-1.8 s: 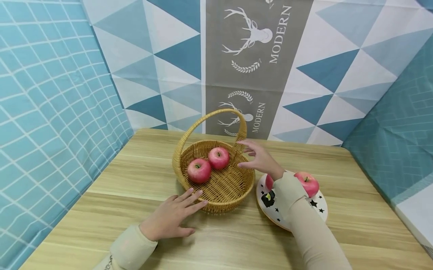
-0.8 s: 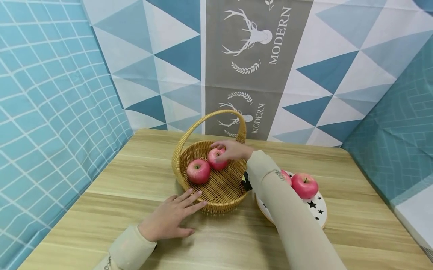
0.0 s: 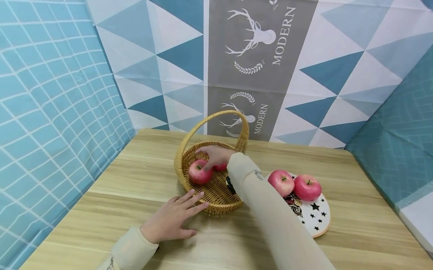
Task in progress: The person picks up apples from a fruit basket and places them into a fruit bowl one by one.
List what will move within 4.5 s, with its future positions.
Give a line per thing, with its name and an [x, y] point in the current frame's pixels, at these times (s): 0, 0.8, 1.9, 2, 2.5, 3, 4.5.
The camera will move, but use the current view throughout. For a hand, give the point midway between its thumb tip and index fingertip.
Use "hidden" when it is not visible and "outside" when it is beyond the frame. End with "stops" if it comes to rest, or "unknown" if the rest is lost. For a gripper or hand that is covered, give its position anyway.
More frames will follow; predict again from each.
red apple: [200, 172] [200, 172] [198, 173] [198, 174] [198, 173] [203, 169] [222, 176]
right hand: [195, 163] [190, 168] [192, 174] [192, 175] [192, 173] [197, 169] [217, 178]

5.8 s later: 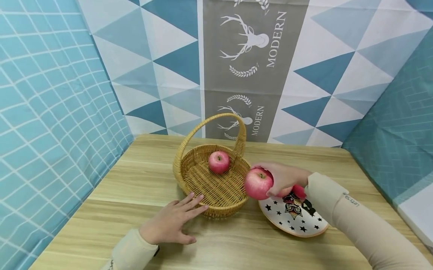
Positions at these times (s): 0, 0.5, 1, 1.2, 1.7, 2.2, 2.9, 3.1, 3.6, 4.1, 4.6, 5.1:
red apple: [259, 183] [269, 186] [284, 190] [288, 193] [287, 199] [289, 205] stops
right hand: [255, 185] [268, 190] [281, 195] [286, 199] [285, 202] [287, 208] [286, 210] [285, 209] [283, 207] [289, 193] [279, 190] [267, 177]

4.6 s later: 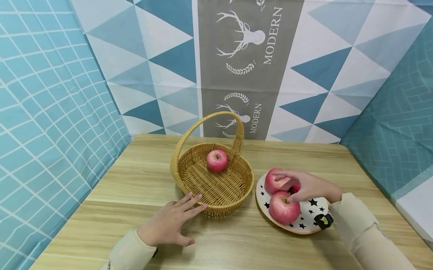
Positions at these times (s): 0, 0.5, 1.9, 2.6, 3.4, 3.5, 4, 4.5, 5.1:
right hand: [277, 188] [265, 175] [225, 155] [210, 150] [212, 157] [212, 158] [211, 161] [209, 165] [211, 159]

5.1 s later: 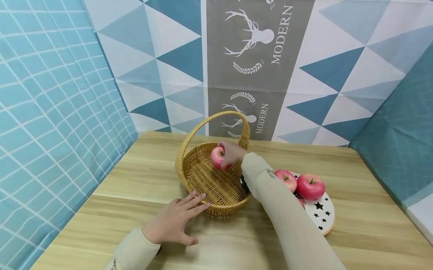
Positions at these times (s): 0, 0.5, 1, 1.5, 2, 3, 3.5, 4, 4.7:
red apple: [221, 157] [225, 157] [219, 169] [230, 173] [247, 177] [308, 184] [331, 190] [332, 199] [321, 208]
right hand: [216, 159] [220, 157] [215, 171] [227, 176] [244, 180] [307, 187] [330, 190] [331, 200] [317, 213]

